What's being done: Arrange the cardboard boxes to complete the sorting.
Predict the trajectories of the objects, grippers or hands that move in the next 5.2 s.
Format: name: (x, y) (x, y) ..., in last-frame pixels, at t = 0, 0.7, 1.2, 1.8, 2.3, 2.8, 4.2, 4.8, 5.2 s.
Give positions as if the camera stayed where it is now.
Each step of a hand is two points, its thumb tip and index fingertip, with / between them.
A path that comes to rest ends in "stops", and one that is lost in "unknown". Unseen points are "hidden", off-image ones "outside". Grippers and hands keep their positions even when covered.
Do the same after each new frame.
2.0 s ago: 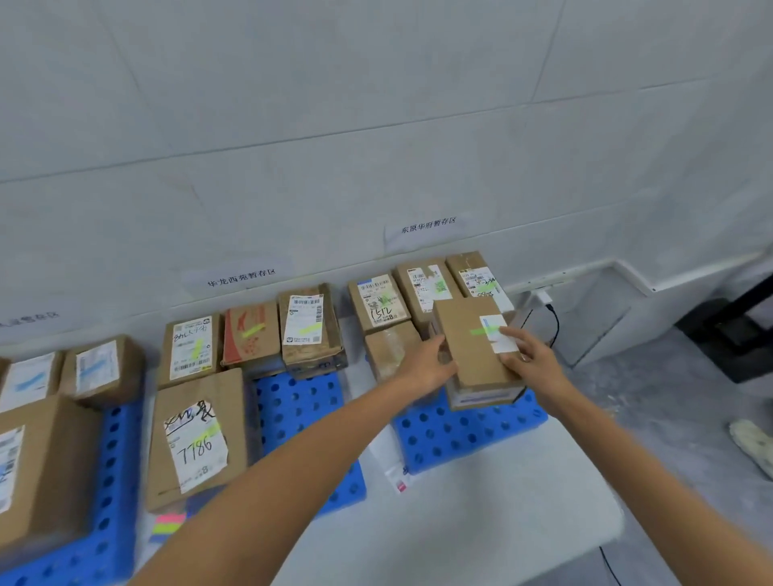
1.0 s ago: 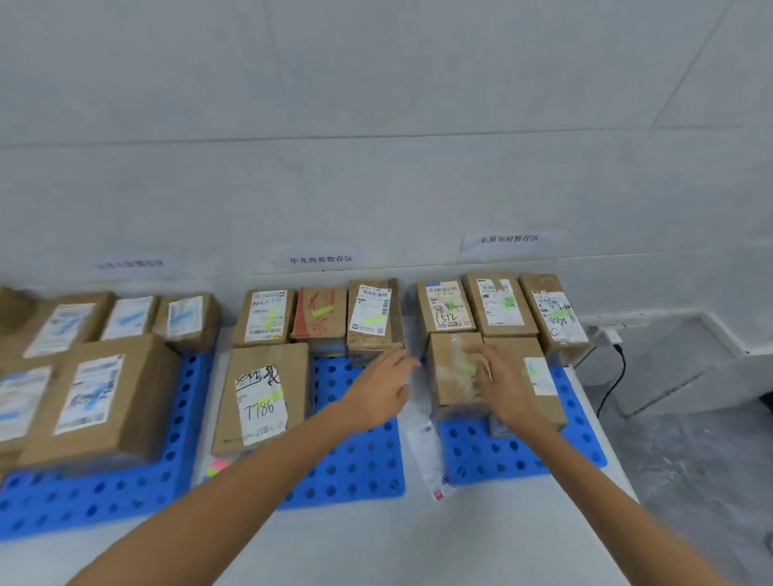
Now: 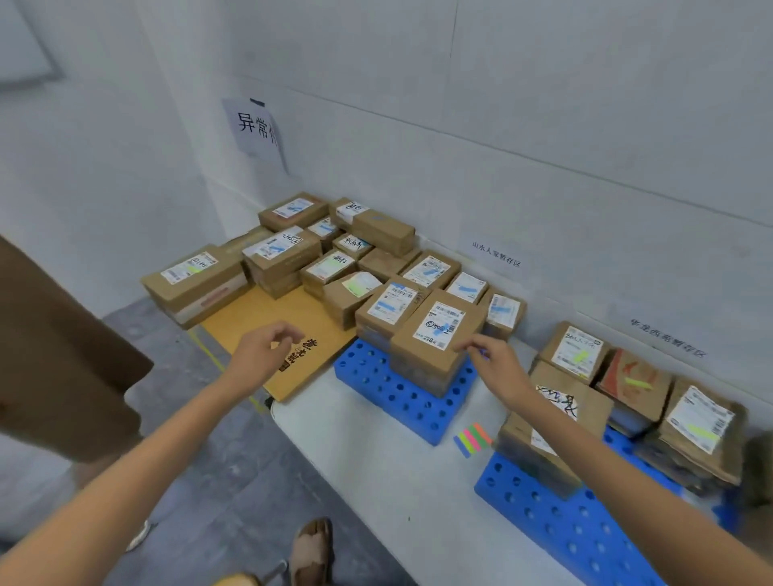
large cardboard box marked 2805 with yellow tag: (196, 282) (196, 282) (200, 282) (207, 294) (319, 230) (599, 373) (636, 489) hidden hidden
left hand: (287, 337)/(304, 337) (176, 264)/(186, 262) (174, 281)/(161, 273) (181, 288)/(167, 283) (290, 235)/(284, 214) (575, 355)/(557, 337) (553, 420)/(564, 406) (289, 284)/(300, 281) (233, 244)/(240, 240)
right hand: (470, 349)/(452, 350) (286, 262)/(271, 263) (192, 278)/(202, 269) (219, 286)/(213, 269) (324, 251)/(333, 215) (631, 389)/(648, 358) (659, 479)/(666, 452) (395, 299)/(382, 298) (309, 256)/(299, 251)

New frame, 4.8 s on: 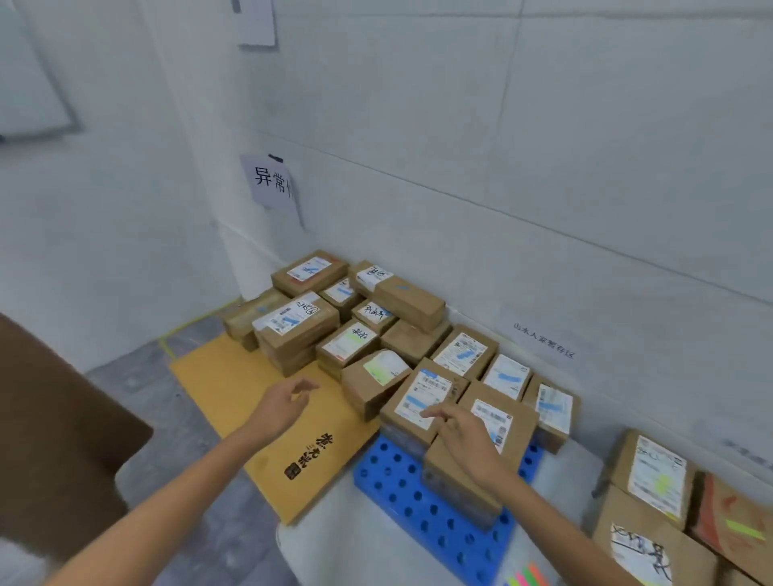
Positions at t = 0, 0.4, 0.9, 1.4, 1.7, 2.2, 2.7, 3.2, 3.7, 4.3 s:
cardboard box marked 5082 with white tape and blue tag: (296, 327) (296, 327) (295, 322) (275, 356) (275, 322) (414, 300) (462, 332) (462, 328) stops
long narrow cardboard box with blue tag: (396, 294) (396, 294) (396, 294) (396, 294) (396, 294) (396, 294) (396, 294) (396, 294) (392, 285) (368, 268)
left hand: (306, 393)/(320, 388) (243, 328)/(252, 321) (274, 336)/(263, 318) (258, 359)/(248, 351) (257, 314)/(255, 304) (390, 294)/(392, 280) (436, 331)/(444, 316) (433, 321)/(442, 305) (365, 269)/(370, 258) (321, 249)/(322, 245)
right hand: (438, 423)/(422, 420) (329, 346)/(318, 340) (287, 338)/(299, 325) (278, 368)/(279, 351) (285, 335)/(278, 320) (420, 313)/(411, 302) (476, 348)/(474, 333) (467, 342)/(466, 329) (411, 296)/(416, 286) (398, 281)/(401, 270)

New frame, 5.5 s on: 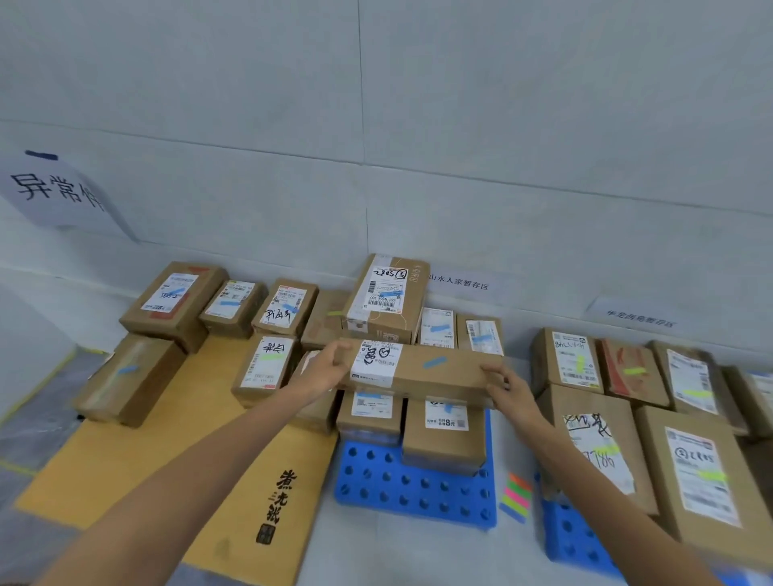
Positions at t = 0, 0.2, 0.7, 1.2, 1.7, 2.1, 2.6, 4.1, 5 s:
small cardboard box with handwritten label and green tag: (266, 367) (266, 367) (266, 367) (261, 370) (257, 317) (510, 321) outside outside outside
left hand: (346, 364)/(352, 347) (342, 365)/(346, 345) (235, 374)/(234, 363) (246, 382)/(242, 382) (240, 328)/(221, 315) (500, 339)/(456, 306) outside/(681, 333) outside (742, 478)/(762, 481)
right hand: (490, 386)/(481, 369) (494, 387)/(486, 364) (308, 364)/(290, 359) (267, 383)/(264, 366) (285, 344)/(271, 321) (555, 374)/(563, 334) outside outside outside

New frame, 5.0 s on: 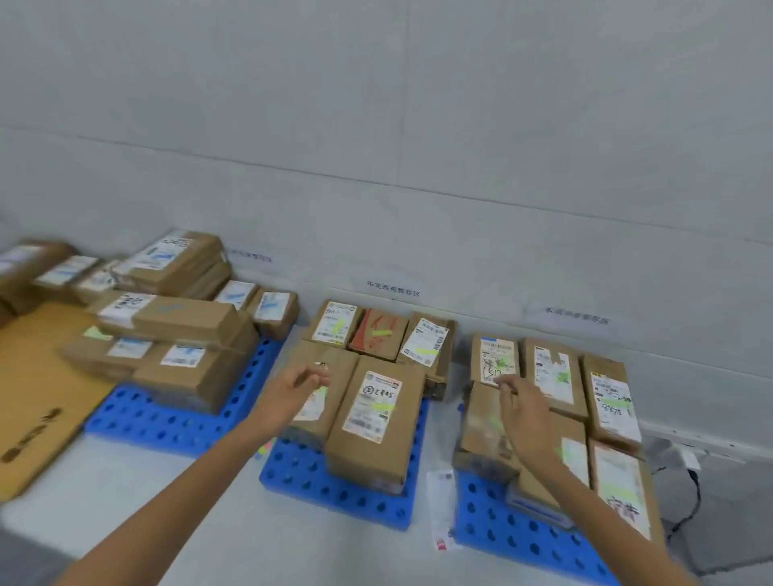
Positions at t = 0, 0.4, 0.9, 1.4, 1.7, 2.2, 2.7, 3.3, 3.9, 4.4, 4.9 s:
small taped cardboard box with pale label and green tag: (87, 347) (87, 347) (87, 347) (85, 334) (44, 366) outside (18, 253) (339, 303) (514, 375) (506, 337) (491, 332)
left hand: (316, 378)/(328, 379) (11, 350)/(28, 348) outside (35, 359)/(56, 347) (14, 370)/(18, 373) outside outside (317, 299)/(308, 300) (486, 373)/(485, 360) (490, 349)/(476, 326) (376, 306)/(383, 304)
right hand: (503, 388)/(492, 385) (131, 315)/(113, 323) (29, 349)/(45, 343) (63, 357)/(73, 351) (44, 373)/(56, 352) outside (47, 268)/(54, 253) (363, 318)/(379, 301) (537, 400)/(542, 388) (526, 374)/(528, 344) (480, 319)/(463, 316)

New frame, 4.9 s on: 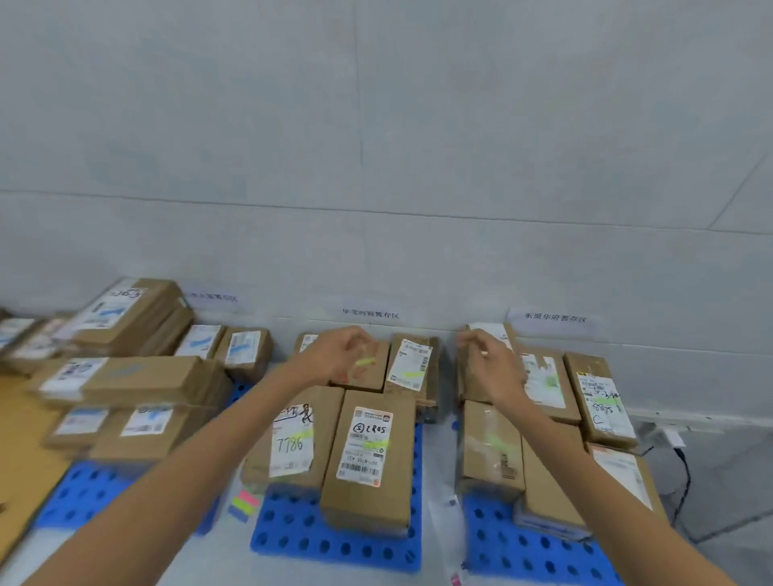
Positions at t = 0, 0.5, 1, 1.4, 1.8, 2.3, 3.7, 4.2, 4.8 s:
plain taped cardboard box with blue tag: outside outside outside outside outside outside (196, 322) (177, 327) (185, 328)
left hand: (364, 343)/(370, 340) outside outside outside outside outside (149, 307)/(160, 305) (114, 298)/(132, 294) (12, 349)/(33, 342)
right hand: (474, 344)/(456, 342) (89, 409)/(58, 427) outside outside outside outside (201, 317)/(195, 306) (171, 315)/(162, 302) (4, 363)/(0, 346)

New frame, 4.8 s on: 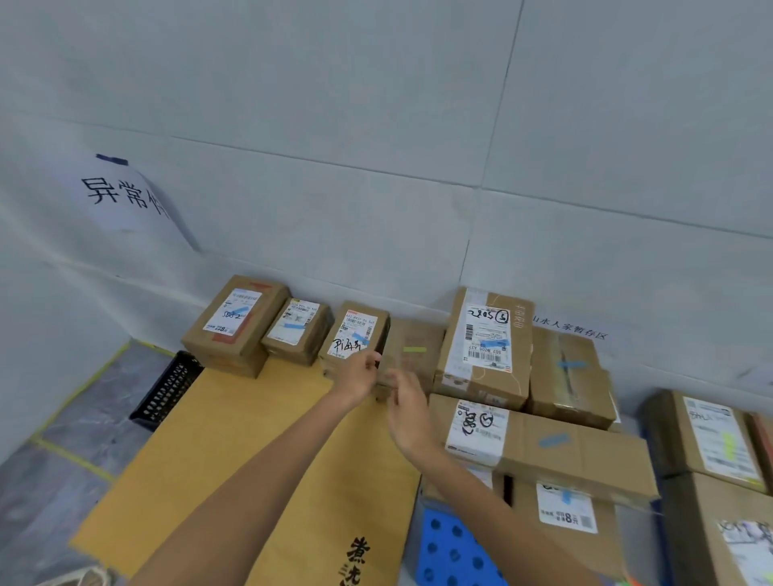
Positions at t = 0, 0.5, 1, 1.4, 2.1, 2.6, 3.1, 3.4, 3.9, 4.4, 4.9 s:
cardboard box with faint red print and yellow tag: (412, 354) (407, 353) (383, 387) (358, 435) (395, 450) outside outside outside outside outside hidden
left hand: (370, 367)/(381, 358) (359, 398)/(391, 368) (345, 412)/(348, 376) (336, 443)/(318, 446) (355, 459)/(329, 420) outside outside outside/(771, 441) (767, 473)/(739, 447) (648, 514)/(643, 494) (286, 471)/(307, 461)
right hand: (398, 398)/(382, 372) (399, 391)/(422, 370) (376, 393)/(420, 389) (369, 444)/(389, 440) (439, 465)/(427, 413) outside outside outside outside outside (436, 443)/(412, 444)

